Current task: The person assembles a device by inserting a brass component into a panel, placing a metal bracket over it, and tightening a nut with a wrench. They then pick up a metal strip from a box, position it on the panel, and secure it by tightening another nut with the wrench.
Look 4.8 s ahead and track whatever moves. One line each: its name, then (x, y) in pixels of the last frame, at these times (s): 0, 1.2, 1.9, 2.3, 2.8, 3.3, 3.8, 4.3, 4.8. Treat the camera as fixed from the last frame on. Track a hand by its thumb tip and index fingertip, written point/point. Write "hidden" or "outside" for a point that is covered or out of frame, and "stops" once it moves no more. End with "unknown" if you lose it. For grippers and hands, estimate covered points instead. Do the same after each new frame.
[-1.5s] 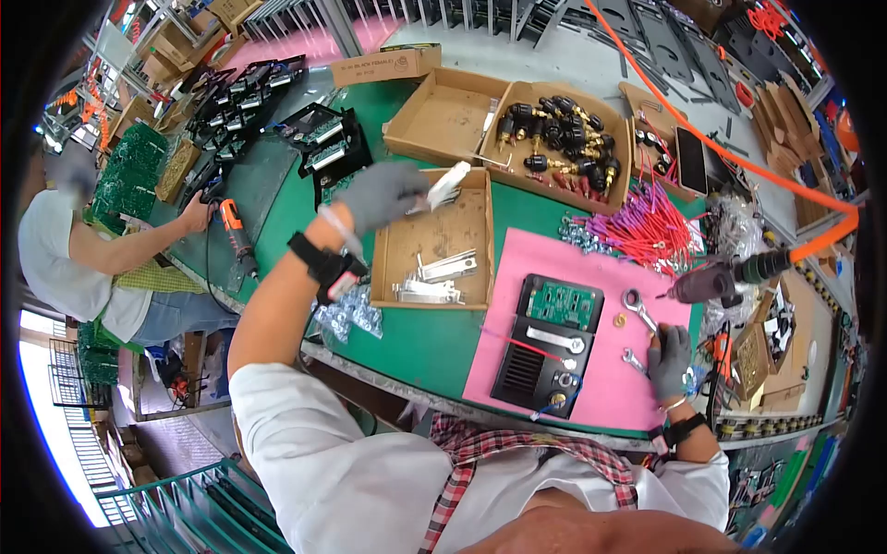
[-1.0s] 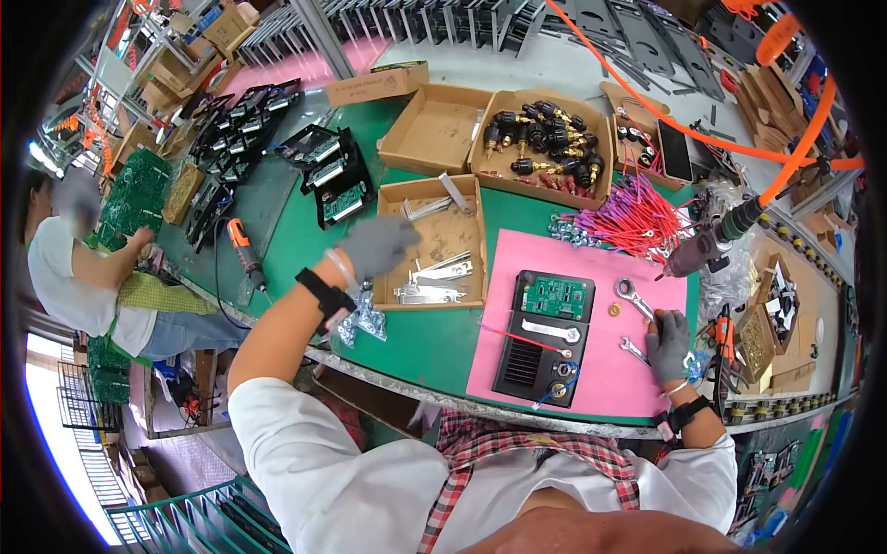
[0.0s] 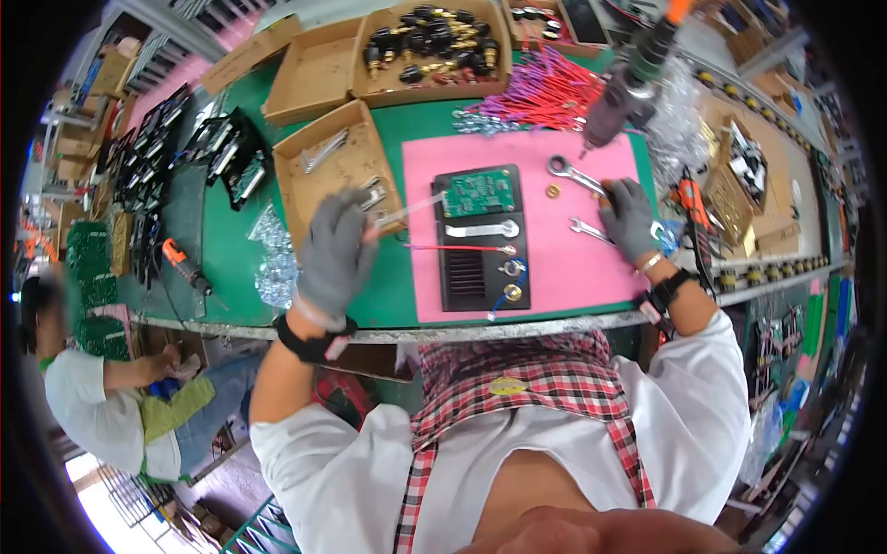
flat silver metal strip: (409, 211) (492, 305) (491, 312) (489, 298) stops
left hand: (367, 226)/(363, 219) (464, 314)/(457, 316) (463, 324)/(455, 328) (463, 311)/(460, 309) (465, 305)/(467, 293) stops
right hand: (606, 202)/(607, 184) (555, 196)/(550, 188) (525, 277)/(500, 256) (529, 283)/(514, 273) (516, 299)/(504, 295) (522, 307)/(505, 303) (517, 304)/(503, 294) (516, 298)/(504, 288) (481, 369)/(475, 365)

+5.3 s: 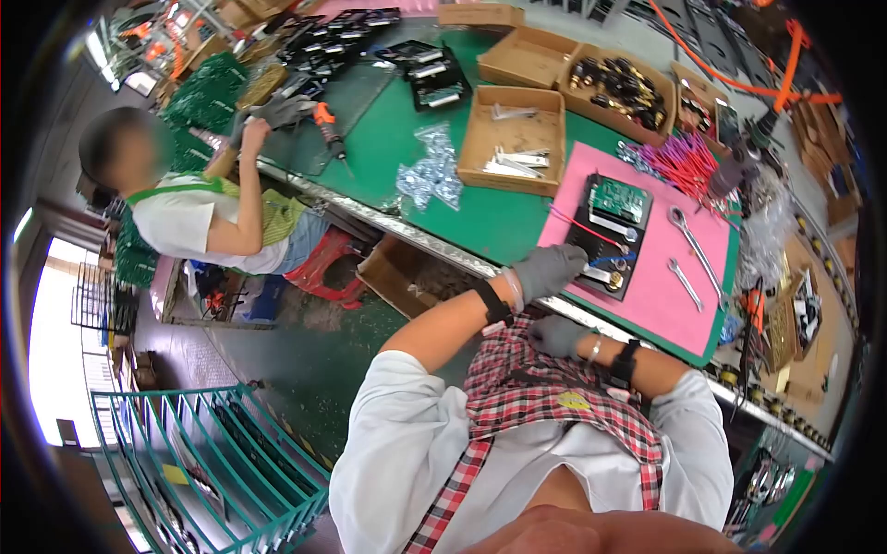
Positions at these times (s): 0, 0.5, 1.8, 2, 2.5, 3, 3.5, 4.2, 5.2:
right hand: (532, 343)/(531, 340) (622, 292)/(630, 275) (621, 282)/(617, 267) (622, 279)/(618, 269) (618, 284)/(618, 271) (618, 283)/(628, 275) (619, 286)/(626, 276) (618, 293)/(620, 274) (695, 257)/(692, 251)

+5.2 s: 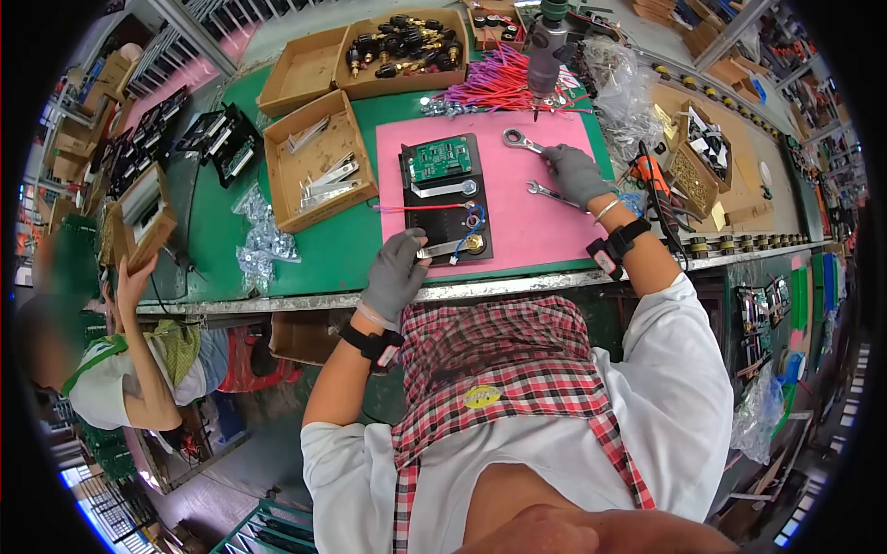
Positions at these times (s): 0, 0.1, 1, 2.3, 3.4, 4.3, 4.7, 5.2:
left hand: (428, 258)/(422, 243) (429, 260)/(420, 239) (414, 229)/(404, 216) (252, 174)/(276, 164) (274, 209)/(268, 193) (424, 261)/(418, 241) (410, 234)/(401, 240) (413, 226)/(407, 228)
right hand: (553, 166)/(548, 161) (553, 164)/(549, 160) (468, 248)/(469, 233) (480, 244)/(473, 234) (474, 256)/(461, 226) (487, 240)/(483, 229) (477, 249)/(477, 235) (563, 170)/(565, 156)

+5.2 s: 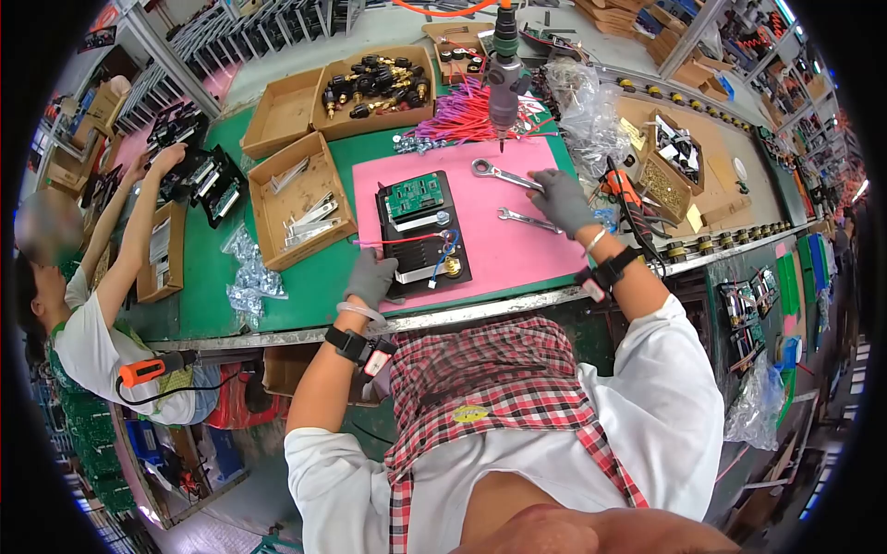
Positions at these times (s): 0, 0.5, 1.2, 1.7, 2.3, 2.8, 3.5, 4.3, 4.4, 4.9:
black panel with green circuit board: (423, 234) (424, 233) (423, 236) (423, 233) (417, 236) (419, 239) (415, 249) (415, 243) (415, 242) (449, 250)
brass nut: (452, 266) (452, 266) (452, 266) (462, 269) (465, 272) (466, 268) (465, 270) (463, 270) (463, 271) (488, 289)
large silver ratchet wrench: (534, 186) (544, 196) (505, 257) (507, 251) (504, 298) (510, 274) (504, 295) (542, 199) stops
left hand: (392, 259)/(386, 262) (401, 260)/(401, 262) (397, 258)/(404, 258) (398, 256)/(404, 252) (408, 265)/(404, 257) (413, 268)/(419, 259) (421, 280)/(415, 258) (411, 275)/(415, 260) (412, 275)/(415, 261) (425, 285)/(431, 267)
right hand: (530, 194)/(531, 180) (546, 205)/(542, 192) (518, 264)/(505, 255) (514, 256)/(498, 246) (507, 306)/(502, 293) (519, 277)/(509, 266) (513, 303)/(508, 293) (469, 274)/(466, 265) (469, 274)/(466, 264) (584, 212)/(580, 204)

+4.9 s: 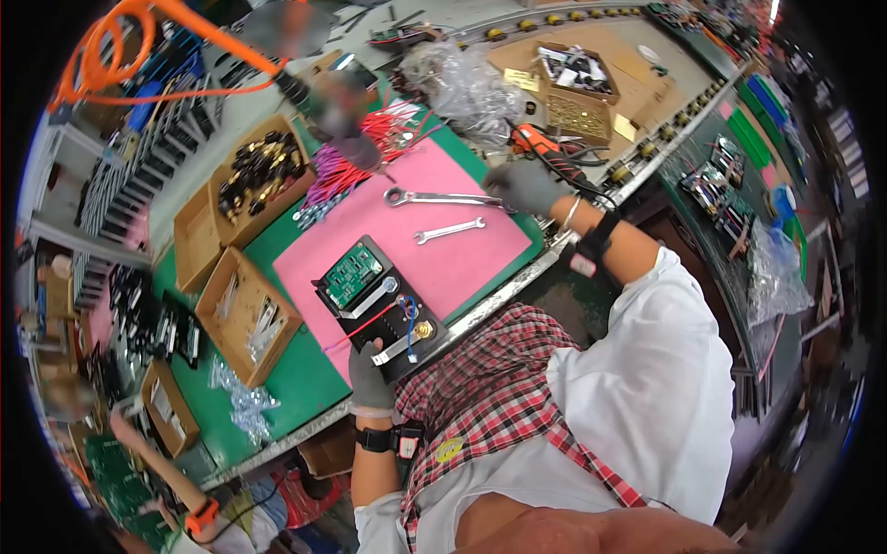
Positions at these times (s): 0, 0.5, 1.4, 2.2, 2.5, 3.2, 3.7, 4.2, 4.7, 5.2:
black panel with green circuit board: (378, 306) (382, 303) (382, 303) (392, 304) (390, 305) (405, 308) (399, 311) (366, 309) (586, 198) (762, 261)
flat silver metal strip: (394, 349) (394, 349) (394, 349) (394, 349) (394, 349) (423, 351) (418, 352) (395, 360) (621, 247) hidden
brass nut: (423, 330) (423, 330) (423, 330) (423, 330) (423, 330) (456, 325) (451, 326) (423, 327) hidden hidden
thin reddish ribbon cable: hidden hidden (438, 159) (414, 318) (417, 319) (421, 323) (418, 323) (376, 330) (605, 213) hidden
left hand: (376, 345)/(375, 324) (376, 334)/(381, 320) (381, 337)/(375, 318) (387, 332)/(376, 317) (393, 338)/(377, 321) (406, 341)/(396, 323) (406, 340)/(395, 323) (370, 338)/(371, 321) (525, 299)/(516, 273) (463, 312)/(453, 306)
right hand: (495, 195)/(488, 189) (495, 156)/(493, 153) (453, 170)/(429, 161) (377, 276)/(371, 244) (379, 284)/(372, 256) (386, 283)/(385, 256) (384, 287)/(382, 254) (418, 290)/(403, 269) (639, 229)/(609, 216) (763, 200)/(764, 197)

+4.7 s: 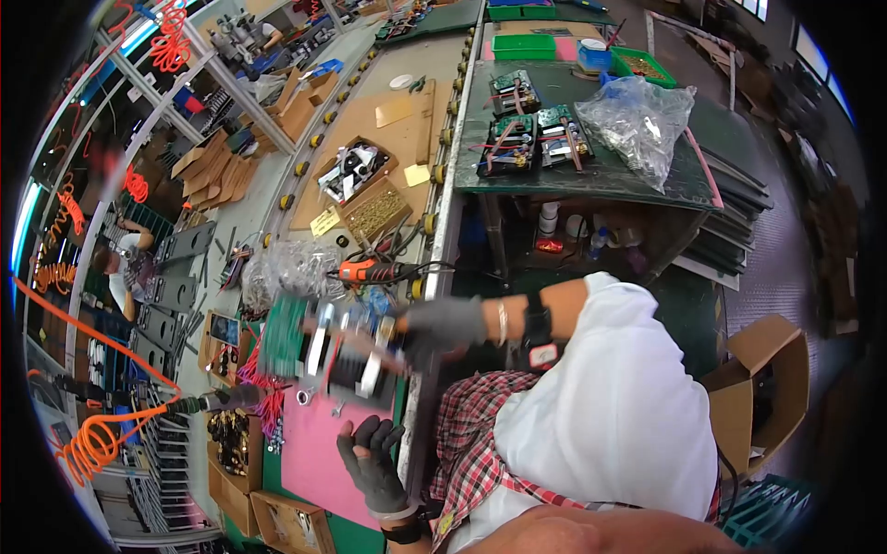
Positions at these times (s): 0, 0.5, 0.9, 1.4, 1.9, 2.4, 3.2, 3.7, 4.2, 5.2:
black panel with green circuit board: (337, 353) (618, 133) hidden hidden hidden hidden hidden hidden hidden hidden
shallow, nearly empty cardboard box: (231, 499) (231, 499) (231, 499) (231, 499) (233, 497) (212, 536) (356, 482) (350, 485) (350, 488) (343, 485)
bent silver metal strips: hidden hidden hidden hidden (226, 475) (200, 508) (280, 485) (342, 459) (302, 542) (296, 540)
flat silver metal strip: hidden hidden hidden hidden (244, 482) (235, 525) (395, 453) (389, 457) (379, 454) (378, 431)
left hand: (354, 448)/(353, 426) (364, 460)/(364, 456) (358, 464)/(355, 460) (254, 543)/(256, 547) (243, 529)/(244, 531) outside (377, 530)/(378, 532) (370, 531)/(369, 531) (364, 528)/(365, 531) (366, 531)/(360, 530)
right hand: (396, 326)/(378, 333) (563, 89)/(563, 84) (595, 79)/(597, 70) (417, 231)/(402, 220) (326, 423)/(320, 422) (278, 470)/(268, 474) (348, 436)/(340, 434) (307, 466)/(307, 464) (289, 552)/(289, 551) (391, 468)/(394, 467)

